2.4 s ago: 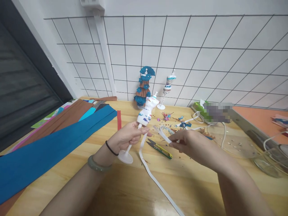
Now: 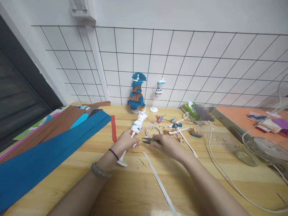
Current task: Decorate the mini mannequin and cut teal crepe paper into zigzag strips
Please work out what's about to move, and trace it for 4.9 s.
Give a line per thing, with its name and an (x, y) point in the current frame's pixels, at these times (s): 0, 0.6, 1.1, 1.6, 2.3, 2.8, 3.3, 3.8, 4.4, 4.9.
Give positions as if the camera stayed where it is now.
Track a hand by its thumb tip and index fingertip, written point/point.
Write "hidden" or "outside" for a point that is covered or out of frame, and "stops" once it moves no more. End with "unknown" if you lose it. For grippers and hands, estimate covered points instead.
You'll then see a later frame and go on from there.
white mini mannequin on stand: (137, 127) (137, 127) (137, 126) (133, 118) (124, 111) (132, 116) (129, 114) (135, 119) (146, 127) (160, 141)
yellow and black thread snips: (152, 141) (146, 140) (147, 140) (147, 155) (151, 153) stops
long white tape backing strip: (159, 181) (159, 181) (159, 181) (159, 181) (136, 172) (184, 140) (185, 140) (188, 144) stops
left hand: (142, 140)/(138, 135) (143, 141)/(139, 135) (142, 140)/(138, 135) (141, 131)/(135, 129) (134, 121)/(130, 122) (138, 124)/(133, 129) (134, 123)/(130, 131) (140, 128)/(135, 135) (150, 136)/(147, 140) (166, 150)/(162, 155)
right hand: (153, 143)/(153, 144) (149, 141)/(149, 140) (149, 142)/(149, 142) (144, 147)/(148, 155) (129, 166)/(134, 165) (182, 111)/(183, 110) (171, 123)/(171, 120) (151, 137)/(158, 147) (159, 151)/(157, 151) (163, 149)/(168, 154)

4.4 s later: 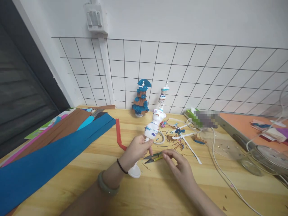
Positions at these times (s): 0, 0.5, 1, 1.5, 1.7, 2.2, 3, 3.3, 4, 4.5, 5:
white mini mannequin on stand: (151, 131) (167, 145) (165, 143) (166, 145) (166, 145) (165, 145) (133, 126) (132, 127) (134, 128) stops
yellow and black thread snips: (155, 157) (155, 157) (155, 157) (155, 157) (155, 157) (155, 157) (155, 157) (155, 157) (157, 170) stops
narrow red paper strip: (119, 136) (119, 136) (119, 136) (119, 136) (119, 136) (119, 136) (119, 136) (119, 136) (119, 136) (120, 133) (103, 136)
left hand: (155, 140)/(152, 143) (171, 154)/(167, 159) (166, 157)/(162, 160) (166, 161)/(164, 163) (167, 166)/(168, 165) (167, 165)/(166, 166) (139, 134)/(137, 139) (138, 132)/(138, 140) (143, 139)/(141, 140) (123, 146)/(126, 142) (117, 146)/(115, 152)
right hand: (163, 155)/(161, 155) (168, 153)/(173, 158) (176, 150)/(172, 155) (176, 150)/(174, 156) (175, 149)/(173, 155) (173, 150)/(168, 158) (168, 159)/(179, 178) (161, 159)/(166, 172) (158, 174)/(156, 169) (162, 165)/(163, 169) (161, 161)/(163, 166)

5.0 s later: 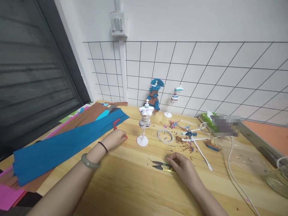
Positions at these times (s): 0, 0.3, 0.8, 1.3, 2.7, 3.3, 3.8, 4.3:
white mini mannequin on stand: (145, 122) (145, 122) (145, 122) (142, 122) (138, 102) stops
narrow red paper strip: (116, 127) (113, 133) stops
left hand: (127, 138)/(125, 142) (138, 140)/(136, 143) (134, 136)/(137, 139) (134, 137)/(137, 140) (136, 135)/(135, 140) (146, 151)/(146, 156) (148, 155)/(148, 162) (146, 151)/(149, 154)
right hand: (167, 158)/(169, 163) (166, 159)/(174, 167) (168, 157)/(173, 169) (143, 139)/(143, 133) (140, 120)/(141, 118) (148, 151)/(147, 148) (152, 155)/(151, 152) (184, 133)/(182, 131)

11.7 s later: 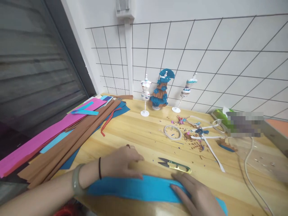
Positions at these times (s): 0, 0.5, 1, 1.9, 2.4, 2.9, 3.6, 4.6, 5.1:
bright teal crepe paper sheet: (151, 189) (150, 162) (138, 174) (139, 166) (141, 170) (150, 171) (165, 174) (162, 169) (159, 171)
left hand: (139, 174)/(142, 159) (125, 144)/(128, 147) (112, 150)/(126, 142) (116, 152)/(121, 152) (119, 146)/(128, 145) (123, 137)/(125, 138) (129, 131)/(131, 134) (137, 146)/(137, 132) (136, 151)/(134, 141)
right hand: (174, 187)/(171, 177) (179, 182)/(174, 172) (191, 184)/(183, 177) unknown

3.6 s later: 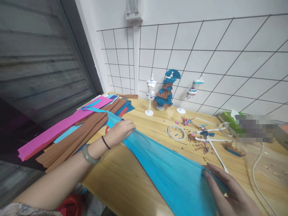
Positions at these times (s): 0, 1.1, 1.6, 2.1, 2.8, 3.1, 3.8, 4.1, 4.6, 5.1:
yellow and black thread snips: (178, 159) (178, 159) (178, 159) (178, 159) (199, 155) stops
bright teal crepe paper sheet: (166, 171) (164, 167) (161, 168) (160, 168) (160, 167) (157, 165) (156, 160) (153, 144) (155, 122) (151, 145)
left hand: (134, 128)/(135, 131) (141, 143)/(141, 130) (139, 147)/(138, 138) (139, 136)/(140, 131) (137, 135)/(138, 136) (137, 134)/(139, 135) (131, 129)/(134, 128) (123, 122)/(129, 119) (118, 121)/(123, 117) (126, 143)/(129, 149)
right hand: (207, 176)/(205, 168) (197, 179)/(195, 180) (201, 179)/(199, 177) (208, 184)/(200, 181) (197, 170)/(198, 166) (191, 175)/(189, 166) (197, 179)/(198, 183) (199, 146)/(201, 151) (206, 143)/(206, 141) (214, 198)/(206, 186)

